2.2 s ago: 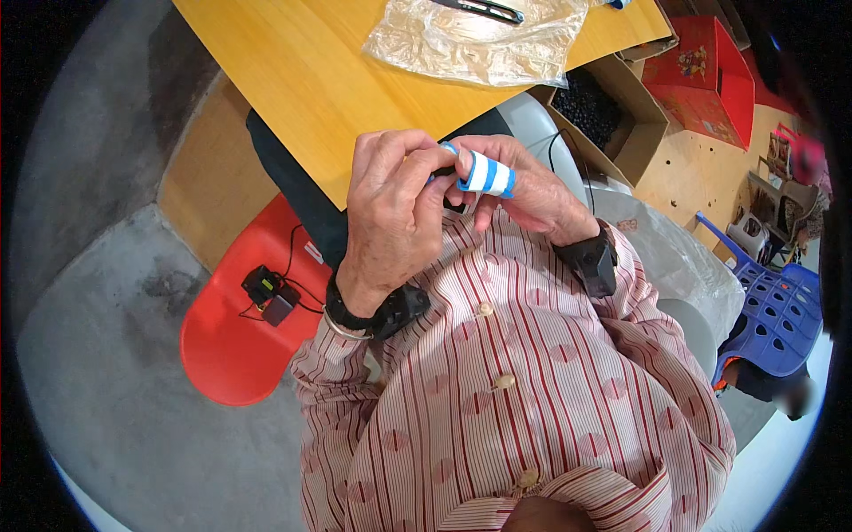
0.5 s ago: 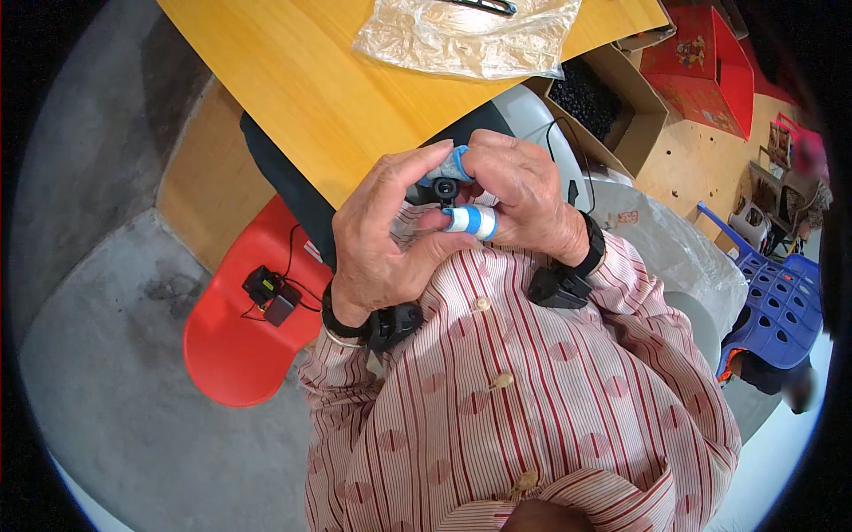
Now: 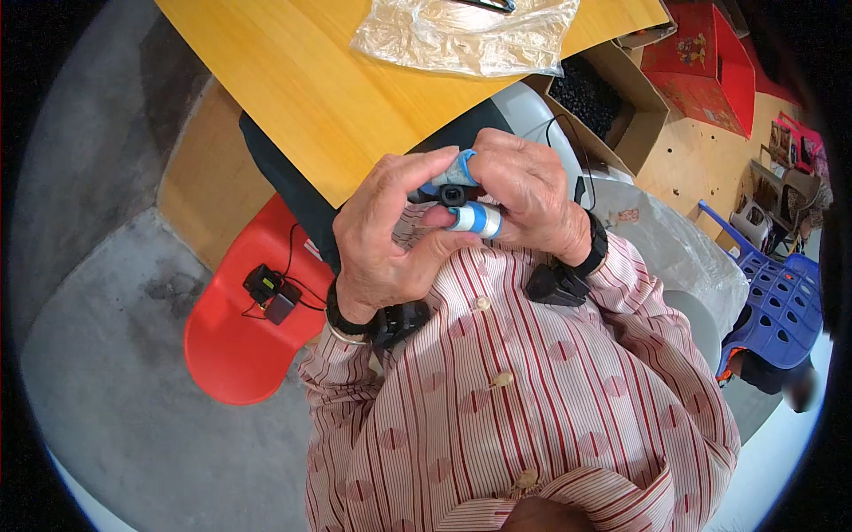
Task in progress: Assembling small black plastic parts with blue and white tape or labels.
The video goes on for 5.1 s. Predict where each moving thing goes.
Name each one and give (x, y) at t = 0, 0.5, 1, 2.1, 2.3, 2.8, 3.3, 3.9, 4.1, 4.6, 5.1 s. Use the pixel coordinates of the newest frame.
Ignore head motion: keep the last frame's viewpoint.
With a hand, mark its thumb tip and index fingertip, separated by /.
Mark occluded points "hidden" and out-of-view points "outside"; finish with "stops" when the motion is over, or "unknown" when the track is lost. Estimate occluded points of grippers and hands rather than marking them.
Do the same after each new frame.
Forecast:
black plastic ring housing: hidden hidden hidden hidden hidden (357, 47) (358, 57) (386, 78) (403, 85) (409, 97) (401, 98)
left hand: (476, 233)/(445, 155) (480, 223)/(456, 155) (478, 187)/(456, 119) outside outside (359, 49)/(360, 40) (352, 63)/(352, 45) (373, 85)/(377, 60) (391, 94)/(394, 65) (396, 96)/(399, 64) (390, 111)/(394, 85)
right hand: (437, 229)/(467, 186) (450, 215)/(471, 179) (549, 117)/(546, 100) (618, 71)/(623, 59) (561, 4)/outside outside outside (436, 58)/(412, 14) (429, 87)/(408, 37) (430, 108)/(401, 54) (446, 125)/(417, 102)

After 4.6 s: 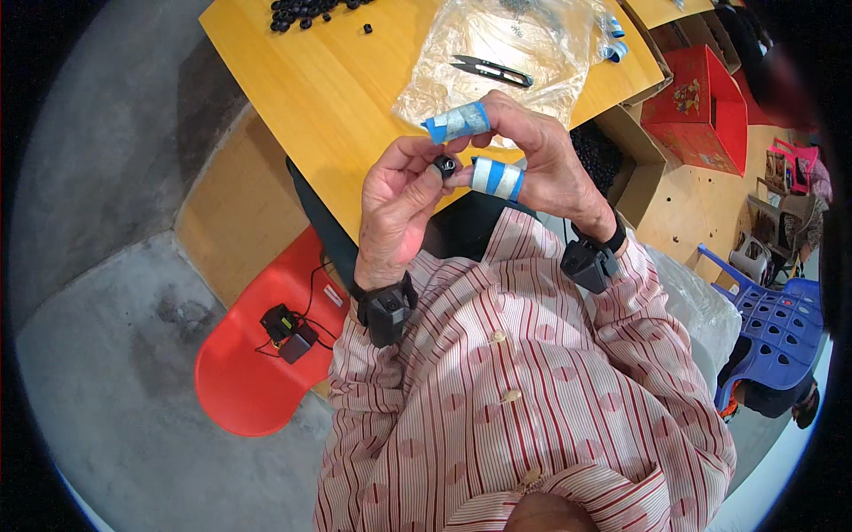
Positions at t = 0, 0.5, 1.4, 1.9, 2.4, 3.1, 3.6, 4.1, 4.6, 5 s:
black plastic ring housing: (445, 166) (435, 164) (422, 162) (426, 161) (398, 160) (421, 183) (442, 213) (471, 236) (472, 245) (472, 243)
small black plastic plunger: (367, 28) (367, 28) (367, 28) (388, 67) (417, 128) (443, 184) (470, 214) (495, 246) (490, 249) (487, 251)
tiny metal spring: (449, 165) (437, 163) (423, 160) (427, 159) (397, 159) (419, 181) (442, 212) (471, 236) hidden hidden
left hand: (435, 165)/(437, 136) (426, 176)/(428, 152) (427, 171)/(418, 155) (432, 170)/(424, 153) (406, 165)/(397, 151) (427, 192)/(412, 171) (450, 224)/(433, 200) (473, 246)/(460, 228) stops
right hand: (463, 178)/(444, 132) (474, 192)/(453, 172) (411, 38)/(390, 20) (382, 34)/(360, 24) (429, 125)/(409, 97) (461, 190)/(457, 167) (481, 221)/(484, 199) (513, 244)/(512, 225) (525, 238)/(517, 233) (527, 236)/(513, 233)

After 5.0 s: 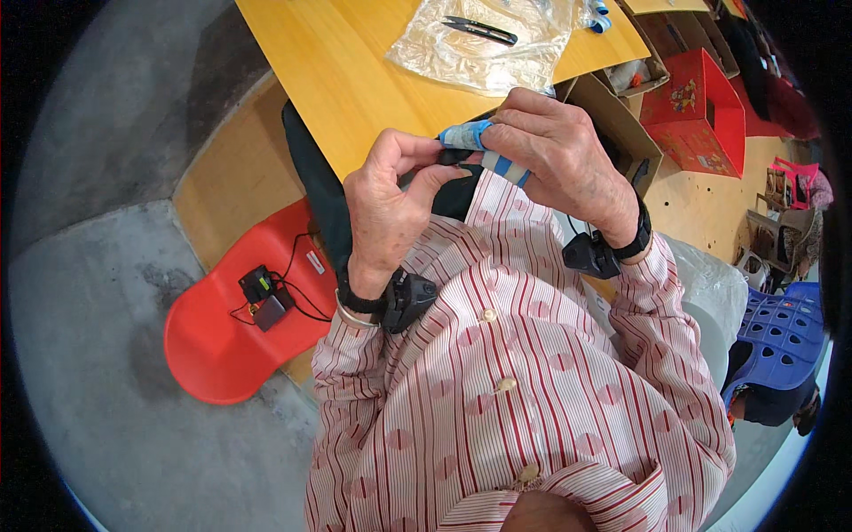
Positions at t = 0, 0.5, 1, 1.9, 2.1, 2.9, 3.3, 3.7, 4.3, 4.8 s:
black plastic ring housing: (449, 157) (449, 162) (452, 169) (456, 175) (459, 178) (456, 180) stops
small black plastic plunger: (462, 154) (460, 157) (461, 166) (466, 173) (468, 176) (463, 178) (462, 176) (460, 176) hidden hidden
left hand: (451, 162)/(434, 150) (451, 171)/(435, 157) (451, 176)/(440, 162) (441, 181)/(439, 161) (445, 182)/(446, 165) (436, 180)/(439, 172) (430, 182)/(438, 172) (428, 182)/(436, 172) (436, 185)/(444, 168) (439, 183)/(443, 169)
right hand: (506, 153)/(489, 139) (495, 156)/(483, 138) (482, 168)/(479, 141) (473, 186)/(474, 153) (472, 191)/(475, 156) (465, 193)/(469, 169) (464, 189)/(465, 163) (464, 189)/(463, 163) (458, 187)/(465, 165) (454, 184)/(461, 165)

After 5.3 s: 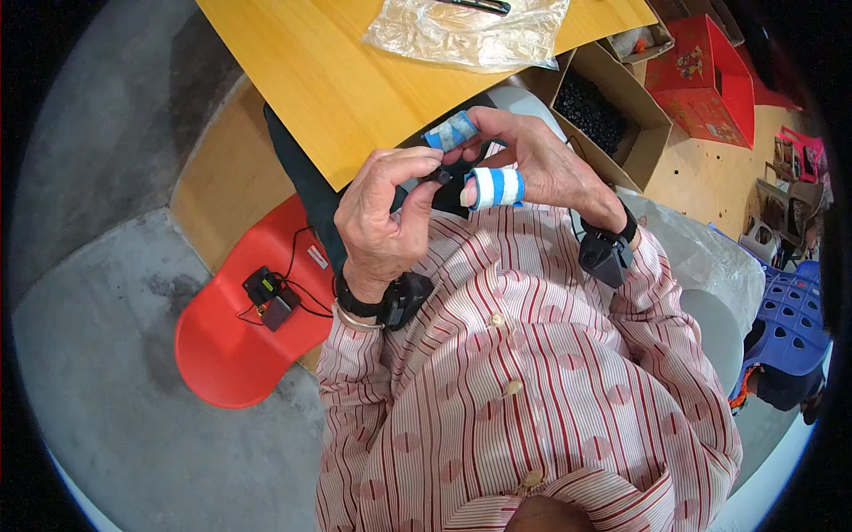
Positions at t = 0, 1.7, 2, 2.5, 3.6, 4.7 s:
black plastic ring housing: (441, 177) hidden (447, 177) (449, 183) (447, 194) (445, 203)
small black plastic plunger: (446, 177) hidden (448, 190) (450, 196) (448, 206) (446, 216)
left hand: (434, 179)/(427, 162) (435, 197)/(441, 171) (483, 240)/(435, 150) (471, 223)/(434, 160) (472, 238)/(430, 166) (479, 249)/(433, 175)
right hand: (458, 200)/(448, 148) (439, 220)/(456, 180) (446, 212)/(455, 168) (454, 213)/(458, 171) (442, 228)/(457, 180) (449, 229)/(459, 192)

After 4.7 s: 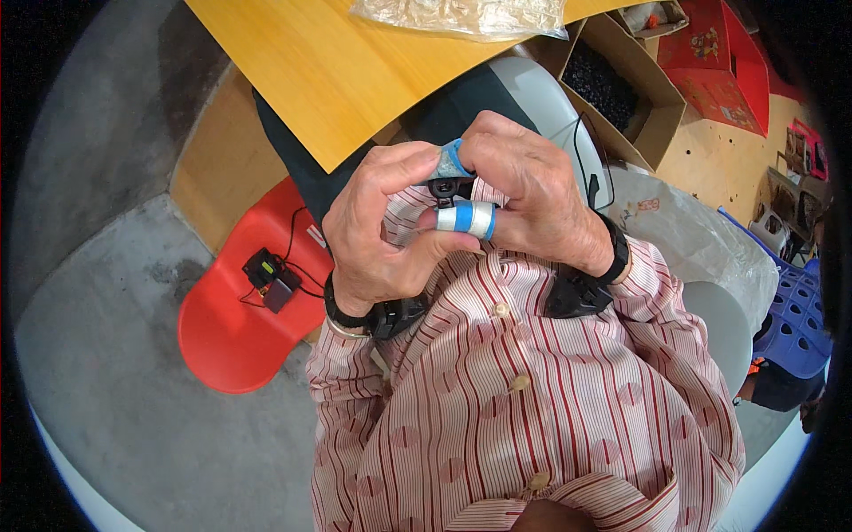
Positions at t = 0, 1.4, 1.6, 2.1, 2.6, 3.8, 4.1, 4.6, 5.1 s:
left hand: (481, 238)/(429, 157) (420, 125)/(407, 78) (379, 76)/(371, 49) outside outside (389, 32)/(378, 26) (390, 30)/(377, 24) unknown
right hand: (449, 215)/(459, 175) (573, 70)/(572, 57) (631, 77)/(632, 65) (626, 82)/(619, 76) (619, 69)/(619, 66) outside outside outside outside

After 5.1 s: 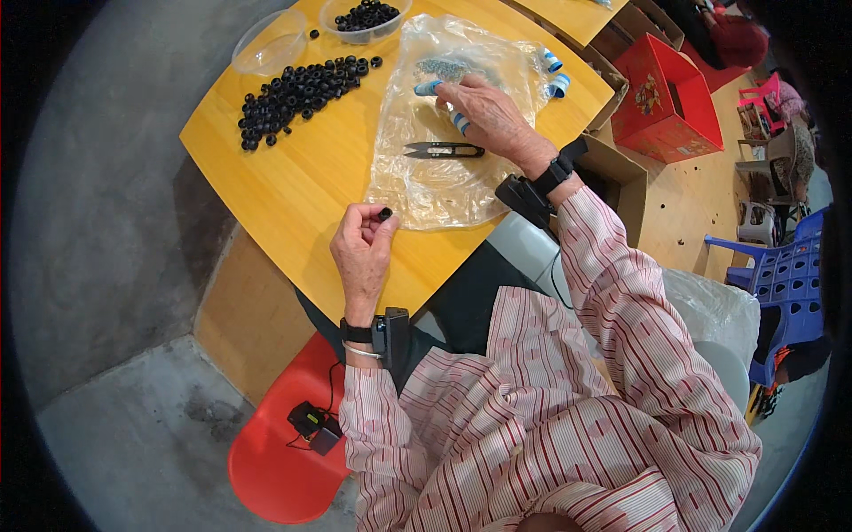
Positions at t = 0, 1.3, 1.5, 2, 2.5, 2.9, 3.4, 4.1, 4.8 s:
black plastic ring housing: (383, 214) (353, 212) (352, 212) (350, 215) (349, 212) (360, 215) (373, 216) (373, 216) (381, 216)
left hand: (393, 218)/(381, 213) (362, 212)/(353, 204) (363, 212)/(355, 203) (359, 213)/(350, 202) (358, 215)/(349, 204) (371, 217)/(362, 205) (380, 223)/(370, 212) (380, 222)/(369, 213) (389, 222)/(376, 211)
right hand: (467, 115)/(441, 98) (382, 230)/(379, 210) (383, 228)/(377, 210) (384, 227)/(372, 210) (383, 223)/(370, 206) (388, 222)/(374, 202) (395, 222)/(385, 199) (401, 216)/(387, 193) (404, 208)/(399, 189)

